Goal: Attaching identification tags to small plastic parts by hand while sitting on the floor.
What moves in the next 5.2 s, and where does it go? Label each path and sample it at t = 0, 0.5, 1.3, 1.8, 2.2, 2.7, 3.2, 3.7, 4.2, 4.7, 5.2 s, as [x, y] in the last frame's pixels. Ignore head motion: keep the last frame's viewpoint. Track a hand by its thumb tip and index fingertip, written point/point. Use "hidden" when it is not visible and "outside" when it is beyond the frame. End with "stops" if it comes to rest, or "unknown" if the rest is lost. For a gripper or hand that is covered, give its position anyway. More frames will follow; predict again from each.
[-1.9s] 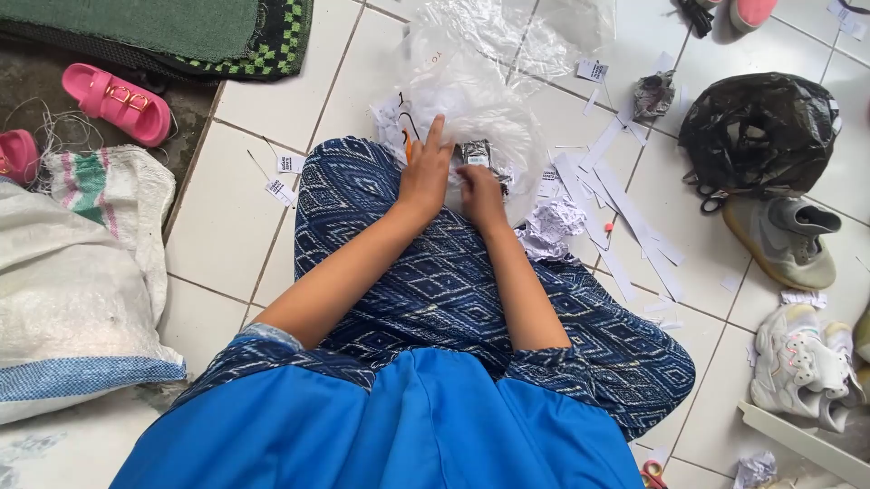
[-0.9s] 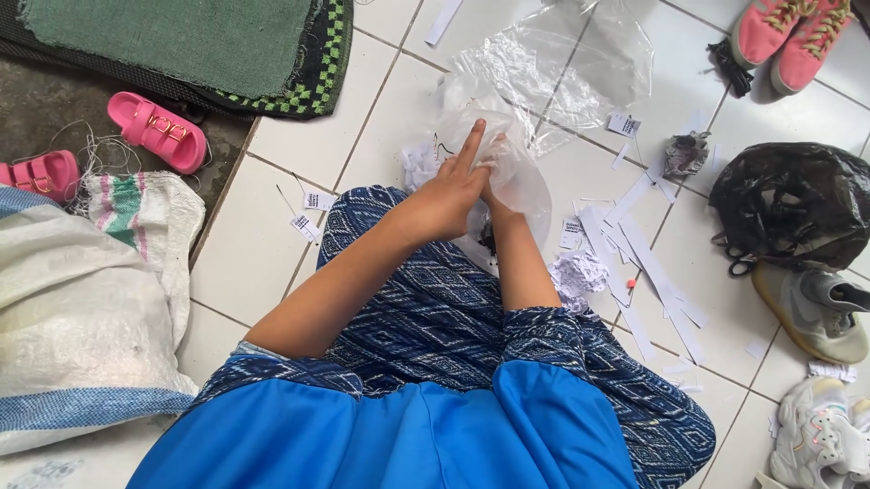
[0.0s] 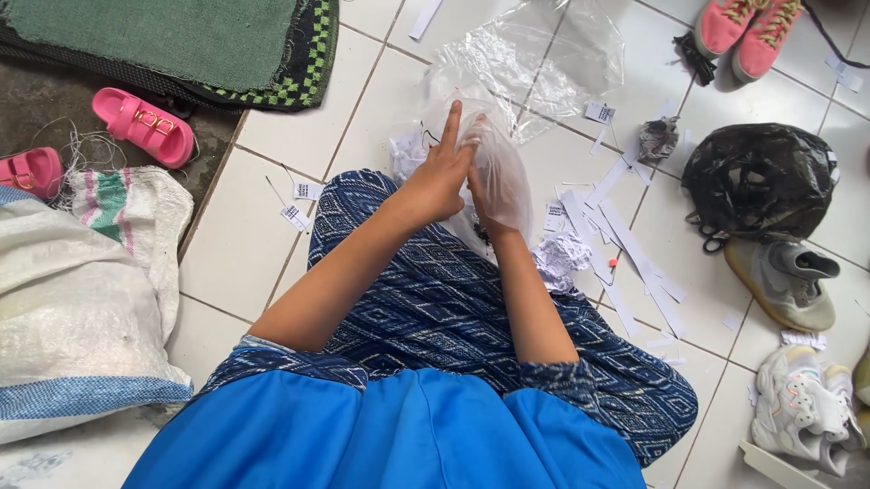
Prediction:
translucent plastic bag with orange logo: [469, 156] [488, 184] stops
small white printed tag: hidden [526, 259] [555, 288] [561, 298] [570, 308] [576, 331] [580, 337] [582, 340] [574, 351] [584, 344] [577, 354]
needle tool with red-pink handle: [613, 265] [613, 265] [605, 271] [635, 276] [642, 331] [628, 349] [623, 351] [622, 359] stops
left hand: [450, 198]/[467, 156] [517, 266]/[511, 258] [549, 303]/[554, 275] [559, 306]/[572, 277] [567, 316]/[578, 292] [566, 330]/[572, 324] [577, 341]/[585, 327] [579, 340]/[583, 330] [571, 346]/[580, 343] stops
right hand: [464, 182]/[474, 180] [538, 258]/[552, 243] [590, 273]/[601, 274] [623, 270]/[621, 272] [607, 320]/[615, 318] [592, 344]/[583, 337] [584, 347]/[578, 337] [582, 350]/[577, 339] [582, 349]/[576, 342] [579, 352]/[577, 344] [583, 355]/[580, 350]

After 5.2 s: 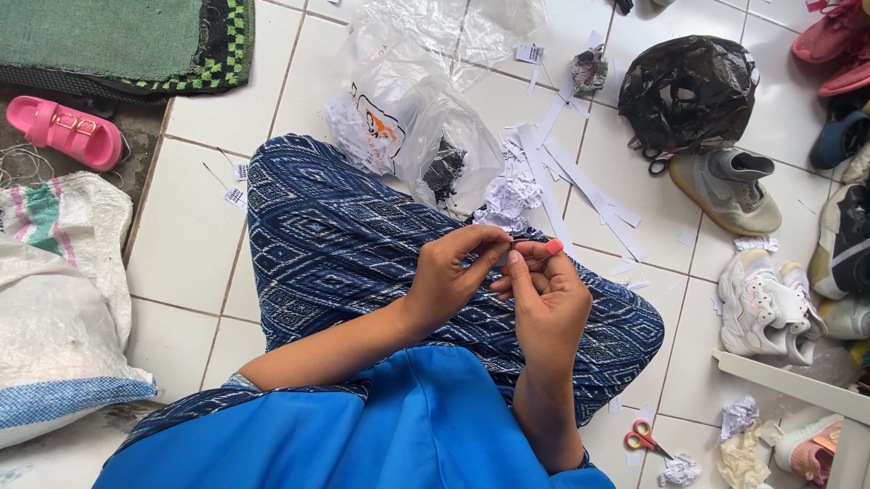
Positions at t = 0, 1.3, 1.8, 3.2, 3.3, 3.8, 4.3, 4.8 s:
needle tool with red-pink handle: [553, 246] [562, 255] [562, 255] [547, 253] [542, 254] [552, 266] [549, 262] [545, 257]
right hand: [516, 253]/[514, 251] [524, 269]/[517, 251] [524, 270]/[518, 250] [514, 258]/[504, 254] [512, 257]/[505, 254] [517, 272]/[507, 259] [515, 269]/[505, 255] [510, 264]/[502, 255]

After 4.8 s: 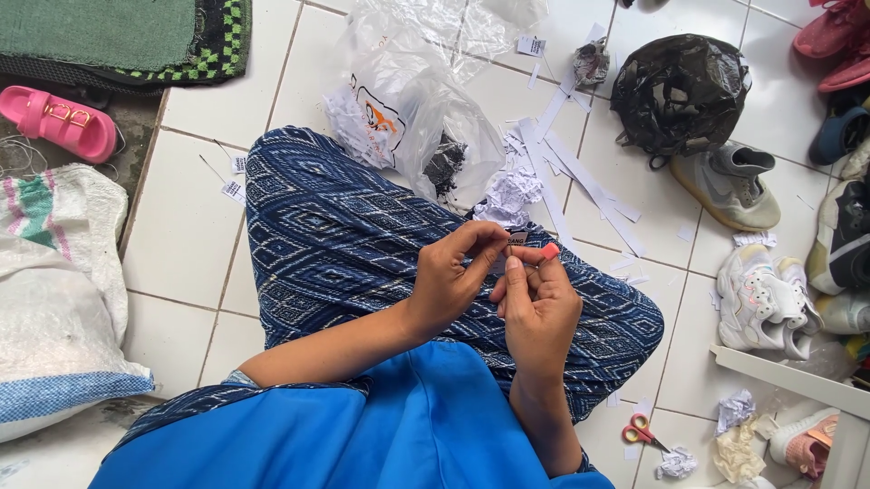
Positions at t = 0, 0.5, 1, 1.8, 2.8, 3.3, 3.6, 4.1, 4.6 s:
small white printed tag: [513, 243] [510, 245] [514, 247] [511, 254] [507, 256] [496, 227] [457, 199] [424, 183] [445, 196]
needle tool with red-pink handle: [548, 251] [547, 242] [550, 246] [556, 249] [546, 243] [576, 233] [599, 207] [590, 204] [581, 200]
left hand: [503, 241]/[509, 237] [500, 240]/[506, 237] [506, 241]/[512, 238] [509, 246]/[515, 240] [505, 245]/[512, 237] [493, 216]/[495, 213] [450, 188]/[452, 185] [425, 167]/[424, 165] [444, 187]/[444, 182]
right hand: [513, 259]/[505, 249] [513, 252]/[503, 247] [518, 256]/[509, 249] [522, 258]/[511, 250] [520, 255]/[510, 249] [547, 247]/[537, 243] [575, 212]/[573, 211] [545, 191]/[552, 196] [460, 199]/[461, 202]

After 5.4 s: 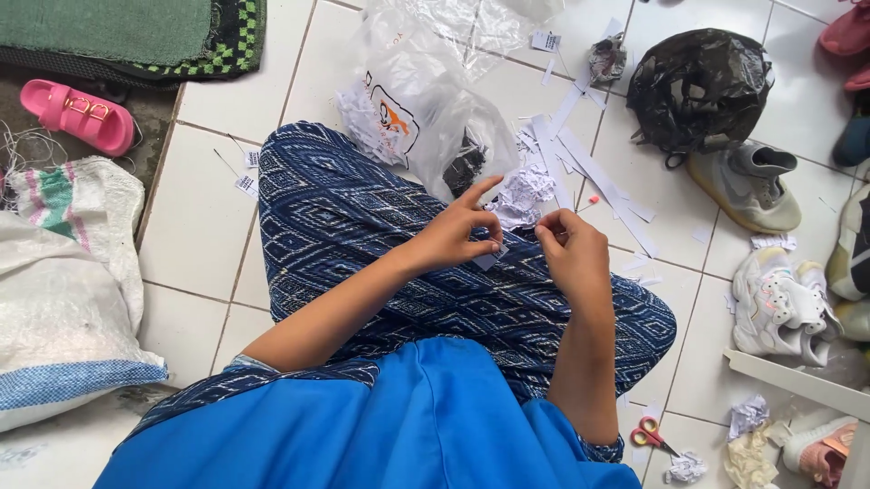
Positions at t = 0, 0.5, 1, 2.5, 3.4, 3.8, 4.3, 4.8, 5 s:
small white printed tag: [489, 254] [522, 271] [523, 269] [485, 190] [488, 191] [488, 194] [486, 197] stops
thin black tag string: [527, 227] [553, 239] [599, 223] [485, 198] [488, 195] [493, 191] [492, 194] stops
left hand: [497, 247]/[499, 243] [534, 281]/[533, 284] [529, 266]/[533, 259] [478, 188]/[483, 182] [480, 193]/[486, 186] [481, 197]/[488, 191] stops
right hand: [541, 235]/[538, 231] [565, 248]/[556, 229] [596, 227]/[592, 220] [490, 198]/[478, 203] [491, 196]/[477, 206] [494, 196]/[480, 208] [494, 197]/[478, 208] [494, 206]/[489, 211] [493, 202]/[487, 208]

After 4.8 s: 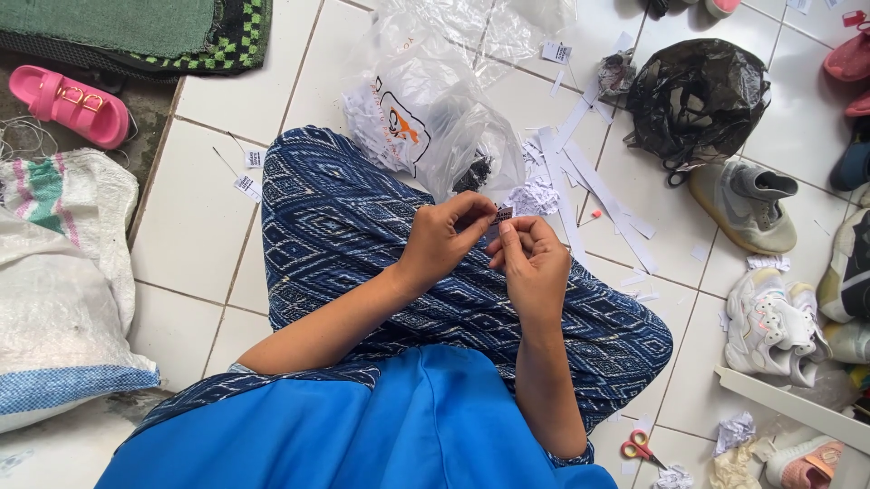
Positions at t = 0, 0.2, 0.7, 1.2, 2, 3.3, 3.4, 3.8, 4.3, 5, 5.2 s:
small white printed tag: [500, 216] [501, 220] [499, 224] [502, 258] [500, 271] [502, 256] [501, 254] [505, 248] [496, 238] [243, 140] [197, 164]
thin black tag string: [504, 221] [505, 217] [505, 217] [506, 238] [535, 246] [511, 234] [510, 234] [510, 232] [483, 221] [218, 135] [169, 160]
left hand: [490, 219]/[496, 211] [493, 221]/[501, 214] [491, 222]/[502, 212] [497, 239]/[508, 236] [500, 255]/[506, 251] [505, 239]/[510, 232] [504, 238]/[511, 232] [504, 234]/[508, 230] [491, 228]/[496, 221] [222, 132]/[214, 131] [178, 160]/[173, 155]
right hand: [505, 224]/[499, 228] [504, 220]/[497, 226] [505, 221]/[498, 227] [515, 228]/[505, 231] [579, 207]/[571, 212] [512, 242]/[516, 233] [516, 239]/[517, 235] [516, 243]/[520, 247] [558, 274]/[563, 273] [490, 249]/[494, 234] [477, 230]/[482, 214]

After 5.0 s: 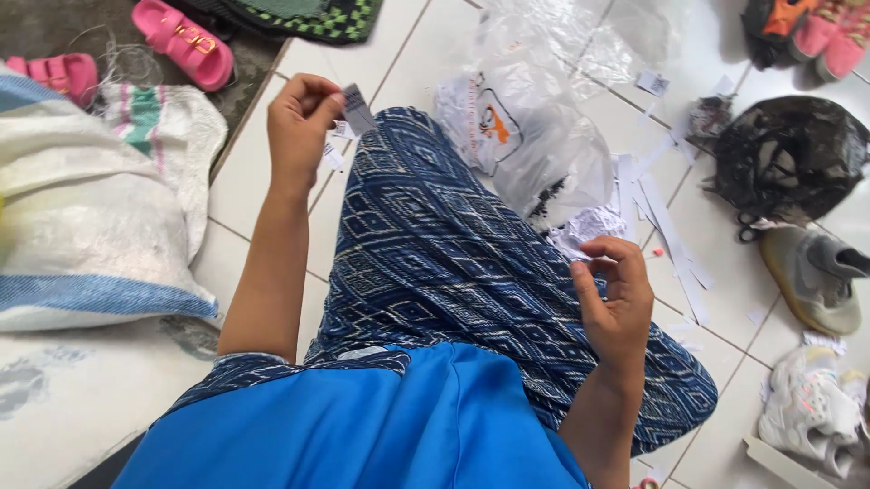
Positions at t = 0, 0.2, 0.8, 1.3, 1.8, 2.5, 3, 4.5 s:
translucent plastic bag with orange logo: [533, 136] [533, 136] [533, 136] [533, 136] [531, 123] [529, 110] [532, 116] [556, 143]
small white printed tag: [357, 109] [297, 122] [328, 146] stops
thin black tag string: [337, 99] [274, 113] [305, 125] stops
left hand: [341, 97]/[336, 94] [282, 115]/[279, 109] [313, 151]/[302, 134] [559, 203]/[555, 171] [490, 186]/[519, 145] [502, 186]/[542, 135] [500, 186]/[538, 131] [603, 264]/[603, 250]
right hand: [578, 263]/[587, 249] [562, 241]/[570, 228] [553, 220]/[557, 205] [528, 193]/[535, 186] [514, 163]/[511, 163] [500, 147]/[501, 134] [507, 141]/[508, 130] [691, 250]/[700, 240]

